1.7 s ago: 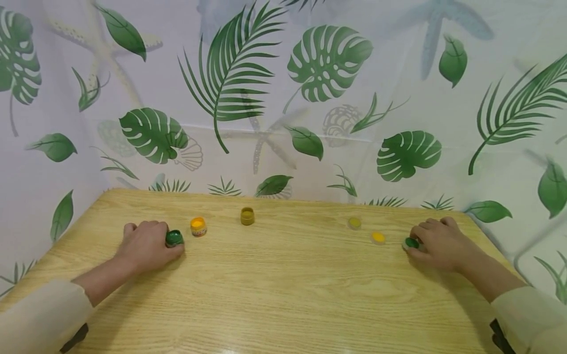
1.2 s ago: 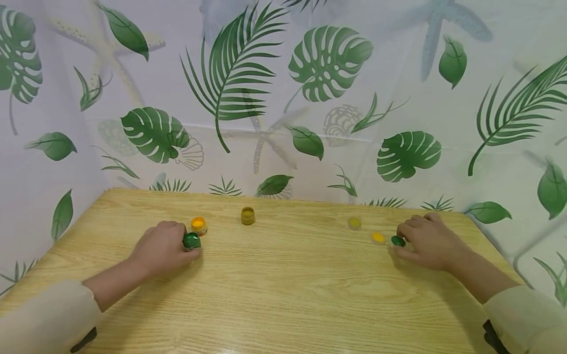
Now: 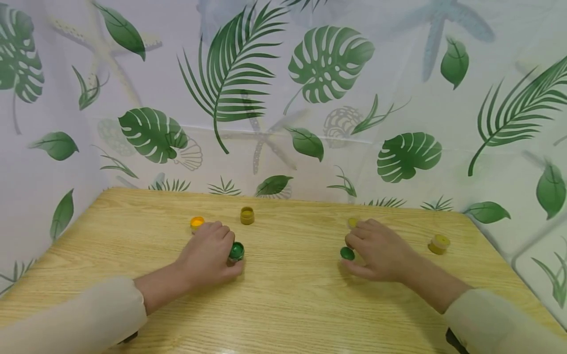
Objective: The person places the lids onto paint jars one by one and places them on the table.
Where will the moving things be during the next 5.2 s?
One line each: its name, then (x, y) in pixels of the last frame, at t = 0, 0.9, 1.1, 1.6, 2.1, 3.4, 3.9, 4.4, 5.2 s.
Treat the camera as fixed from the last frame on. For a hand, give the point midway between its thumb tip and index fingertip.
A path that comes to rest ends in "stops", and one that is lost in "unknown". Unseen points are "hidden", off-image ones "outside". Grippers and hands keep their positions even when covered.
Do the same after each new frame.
green paint jar: (236, 253) (283, 266) (284, 269) (283, 271) hidden hidden (282, 268) (284, 266) (282, 263)
green jar lid: (347, 254) (308, 259) (297, 260) (287, 263) (287, 265) (287, 263) (285, 261) (287, 262) (285, 257)
left hand: (247, 250) (288, 263) (291, 266) (288, 270) (292, 270) (289, 269) (289, 265) (292, 264) (290, 260)
right hand: (351, 249) (315, 254) (307, 254) (296, 258) (294, 261) (294, 258) (293, 256) (295, 257) (296, 252)

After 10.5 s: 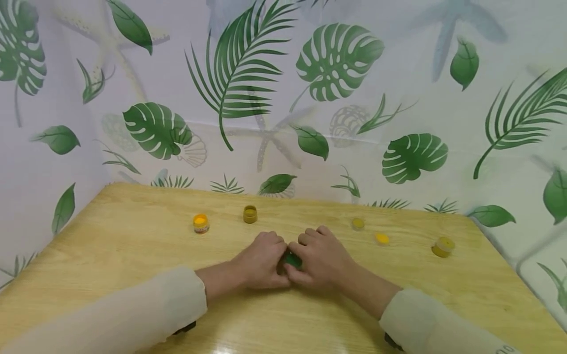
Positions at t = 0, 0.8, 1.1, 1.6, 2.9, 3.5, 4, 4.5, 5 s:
green paint jar: hidden (351, 262) (385, 263) (414, 259) hidden hidden hidden hidden hidden
green jar lid: (293, 260) (351, 258) (384, 259) (414, 256) hidden hidden hidden hidden (426, 254)
orange-yellow paint jar: (201, 224) (201, 224) (201, 224) (201, 224) (201, 224) (202, 226) (201, 226) (206, 227) (219, 233)
orange-yellow jar lid: (382, 239) (382, 239) (382, 239) (382, 239) (381, 239) (378, 242) (381, 241) (381, 240) (363, 240)
left hand: (295, 263) (240, 247) (227, 241) (216, 237) (214, 228) (216, 229) (216, 228) (221, 228) (233, 234)
right hand: (300, 253) (354, 252) (382, 252) (410, 249) (381, 237) (381, 240) (383, 240) (383, 238) (367, 240)

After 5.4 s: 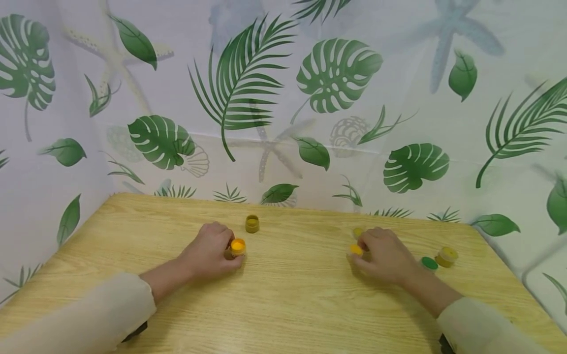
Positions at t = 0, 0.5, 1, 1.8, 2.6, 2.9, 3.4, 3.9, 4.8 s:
orange-yellow paint jar: (237, 248) (250, 252) (262, 256) (276, 261) (285, 264) (288, 267) (287, 266) (292, 269) (286, 265)
orange-yellow jar lid: (356, 250) (346, 250) (329, 253) (311, 258) (293, 258) (290, 261) (289, 260) (294, 264) (289, 259)
left hand: (249, 248) (259, 251) (270, 255) (283, 261) (293, 262) (293, 264) (294, 264) (299, 269) (296, 262)
right hand: (360, 248) (350, 248) (335, 250) (318, 255) (303, 253) (300, 256) (298, 256) (304, 261) (298, 254)

